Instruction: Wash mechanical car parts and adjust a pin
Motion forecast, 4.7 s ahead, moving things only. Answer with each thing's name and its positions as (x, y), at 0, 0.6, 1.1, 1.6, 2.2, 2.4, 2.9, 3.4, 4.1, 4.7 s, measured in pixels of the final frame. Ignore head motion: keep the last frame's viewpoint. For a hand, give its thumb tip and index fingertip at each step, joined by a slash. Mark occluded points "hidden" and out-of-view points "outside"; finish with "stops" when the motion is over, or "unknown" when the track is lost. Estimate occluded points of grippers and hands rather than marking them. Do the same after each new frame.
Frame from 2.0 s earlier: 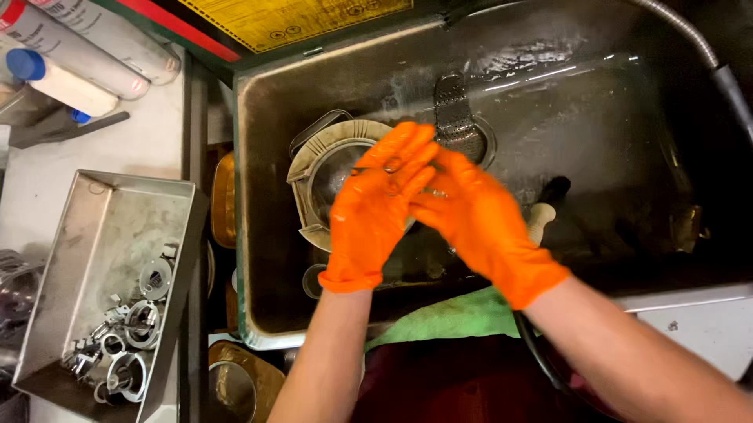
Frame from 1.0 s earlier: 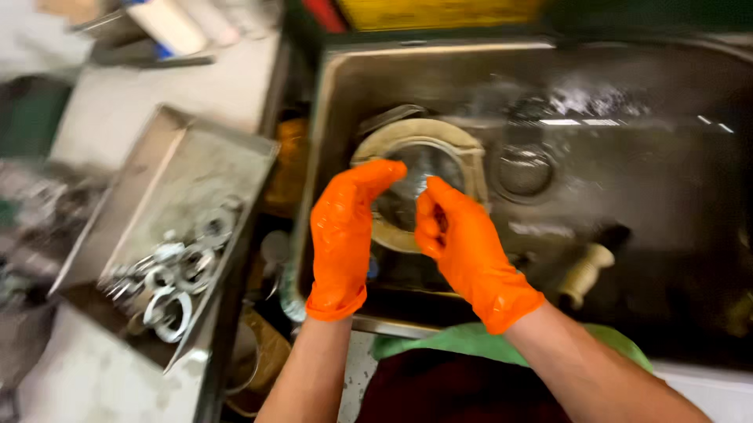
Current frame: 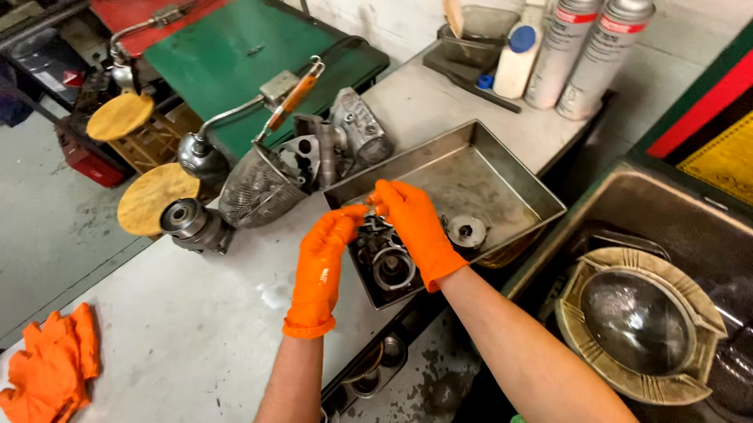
left hand: (351, 219)/(359, 210) (395, 215)/(399, 197) (648, 311)/(666, 301) outside outside outside outside outside outside outside
right hand: (376, 180)/(370, 195) (446, 195)/(432, 192) outside outside outside outside outside outside outside outside

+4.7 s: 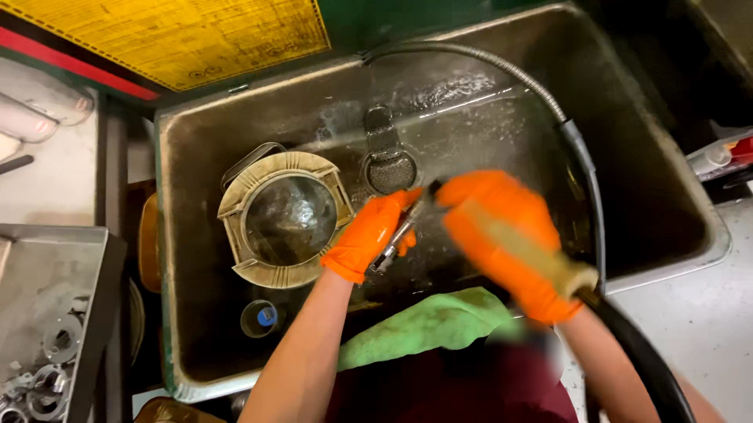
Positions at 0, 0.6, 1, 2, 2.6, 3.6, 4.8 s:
steel shaft with thick cylindrical end: (400, 233) (398, 213) (275, 281) (319, 268) (398, 191) (397, 195) (382, 173)
beige-handled cleaning brush on hose: (518, 244) (483, 231) (436, 338) (416, 331) (563, 261) (487, 272) (514, 247)
green cloth: (424, 325) (424, 325) (424, 325) (354, 338) (370, 334) stops
left hand: (413, 192)/(426, 201) (401, 195)/(428, 178) (287, 317)/(297, 295) (314, 301)/(315, 290) (398, 162)/(415, 155) (400, 166)/(407, 165) (399, 171)/(401, 141)
right hand: (463, 174)/(462, 165) (451, 211)/(464, 192) (390, 330)/(393, 318) (393, 318)/(387, 293) (470, 216)/(450, 192) (431, 229)/(419, 203) (465, 194)/(458, 167)

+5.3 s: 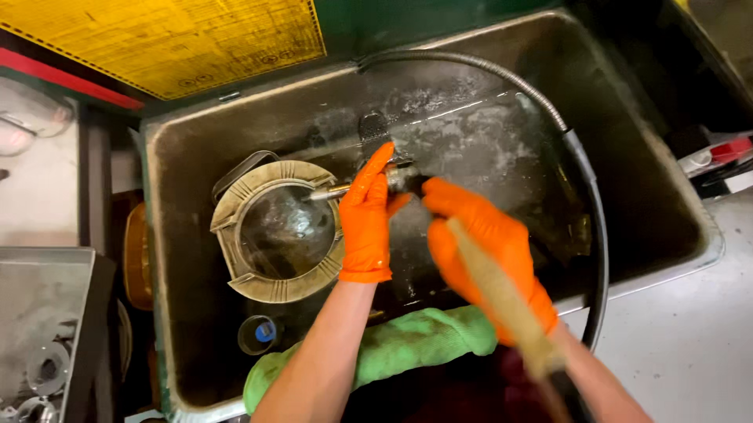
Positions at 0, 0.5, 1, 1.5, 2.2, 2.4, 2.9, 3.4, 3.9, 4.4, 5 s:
steel shaft with thick cylindrical end: (371, 186) (365, 185) (365, 185) (364, 185) (369, 184) (365, 184) (348, 179) (357, 172) (381, 177) (411, 221) (423, 208)
beige-handled cleaning brush on hose: (494, 286) (501, 284) (518, 253) (491, 275) (457, 271) (459, 264) (531, 253) (496, 289) (505, 316) (529, 250) (531, 243)
left hand: (382, 178)/(383, 151) (388, 177)/(385, 147) (390, 180)/(393, 150) (393, 178)/(394, 150) (393, 177)/(399, 153) (392, 177)/(399, 158) (377, 178)/(378, 142) (370, 181)/(338, 120) (360, 164)/(401, 148) (399, 178)/(424, 238) (409, 206)/(430, 168)
right hand: (450, 208)/(442, 186) (440, 220)/(429, 200) (455, 193)/(449, 185) (447, 211)/(426, 201) (422, 218)/(413, 201) (413, 215)/(408, 196) (463, 207)/(449, 195) (438, 241)/(414, 228) (420, 253)/(404, 238) (457, 199)/(442, 176) (469, 191)/(459, 173)

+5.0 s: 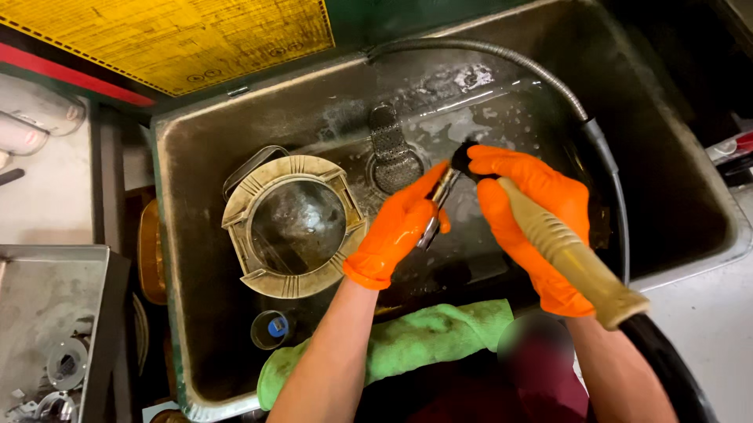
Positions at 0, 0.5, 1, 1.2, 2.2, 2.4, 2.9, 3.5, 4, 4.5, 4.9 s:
steel shaft with thick cylindrical end: (438, 202) (446, 186) (436, 191) (459, 171) (434, 196) (441, 194) (436, 217) (433, 201) (410, 200) (391, 185) (409, 181)
beige-handled cleaning brush on hose: (553, 239) (541, 288) (579, 240) (613, 235) (616, 244) (621, 228) (496, 243) (603, 239) (510, 321) (491, 325) (530, 321)
left hand: (423, 201)/(445, 161) (417, 192)/(442, 177) (411, 195)/(437, 175) (441, 191)/(443, 154) (387, 184)/(414, 165) (385, 183)/(413, 167) (395, 176)/(421, 180) (418, 186)/(437, 192) (398, 174)/(412, 161) (390, 182)/(354, 155) (397, 168)/(432, 162)
right hand: (486, 185)/(476, 166) (459, 234)/(443, 218) (506, 188)/(493, 169) (527, 180)/(514, 166) (506, 214)/(483, 203) (542, 176)/(529, 159) (474, 216)/(474, 176) (539, 184)/(514, 160) (444, 270)/(443, 235) (429, 258)/(428, 228) (443, 261)/(435, 232)

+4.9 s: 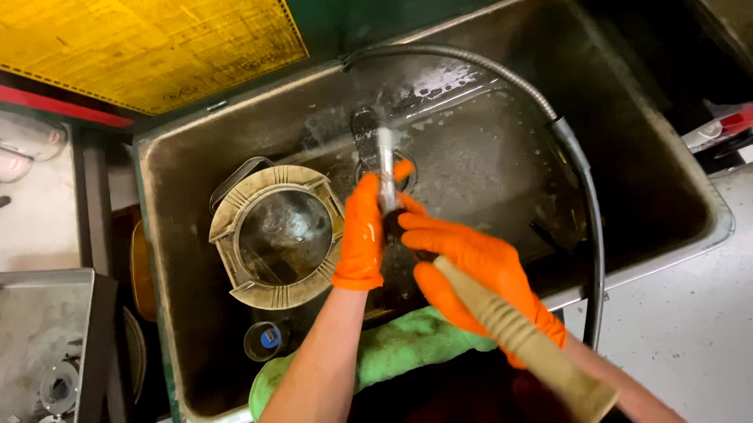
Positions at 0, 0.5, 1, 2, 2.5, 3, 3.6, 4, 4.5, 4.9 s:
steel shaft with thick cylindrical end: (388, 186) (421, 181) (421, 202) (419, 202) (418, 197) (407, 197) (403, 229) (388, 237) (359, 212) (392, 197)
beige-handled cleaning brush on hose: (506, 322) (589, 282) (603, 273) (565, 311) (560, 261) (609, 291) (531, 259) (508, 258) (498, 255) (491, 253)
left hand: (374, 174)/(412, 165) (416, 191)/(429, 231) (433, 213)/(441, 203) (434, 204)/(419, 200) (425, 201)/(412, 209) (419, 200)/(421, 187) (431, 226)/(416, 242) (348, 188)/(398, 205) (277, 173)/(295, 154) (342, 231)/(356, 221)
right hand: (420, 266)/(410, 238) (482, 229)/(457, 195) (505, 203)/(487, 175) (472, 234)/(458, 212) (500, 199)/(480, 186) (489, 232)/(463, 211) (480, 222)/(462, 212) (539, 239)/(506, 229) (397, 243)/(387, 187) (408, 221)/(415, 124)

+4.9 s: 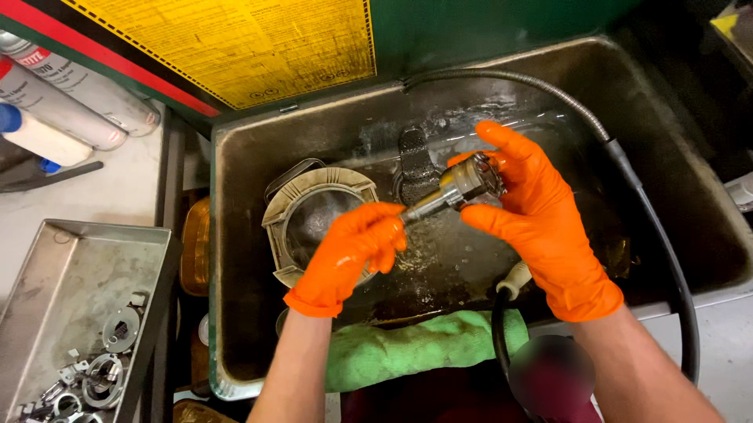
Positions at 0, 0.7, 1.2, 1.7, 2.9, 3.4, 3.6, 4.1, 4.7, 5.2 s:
steel shaft with thick cylindrical end: (449, 194) (450, 182) (383, 223) (179, 243) outside outside stops
small clear cup with blue piece: (293, 326) (293, 326) (293, 326) (293, 326) (293, 326) (293, 326) (290, 320) (276, 298) (450, 215) (464, 229)
left hand: (396, 223)/(406, 218) (409, 221)/(406, 206) (332, 228)/(339, 198) (70, 335)/(58, 293) outside outside outside (6, 295)/(9, 281) (322, 248)/(333, 253) (332, 246)/(333, 253)
right hand: (463, 214)/(480, 133) (432, 196)/(419, 169) (383, 251)/(362, 217) (177, 232)/(168, 217) outside (252, 339)/(250, 332) (283, 335)/(263, 332) (292, 309)/(245, 283) (449, 238)/(430, 191) (467, 252)/(444, 208)

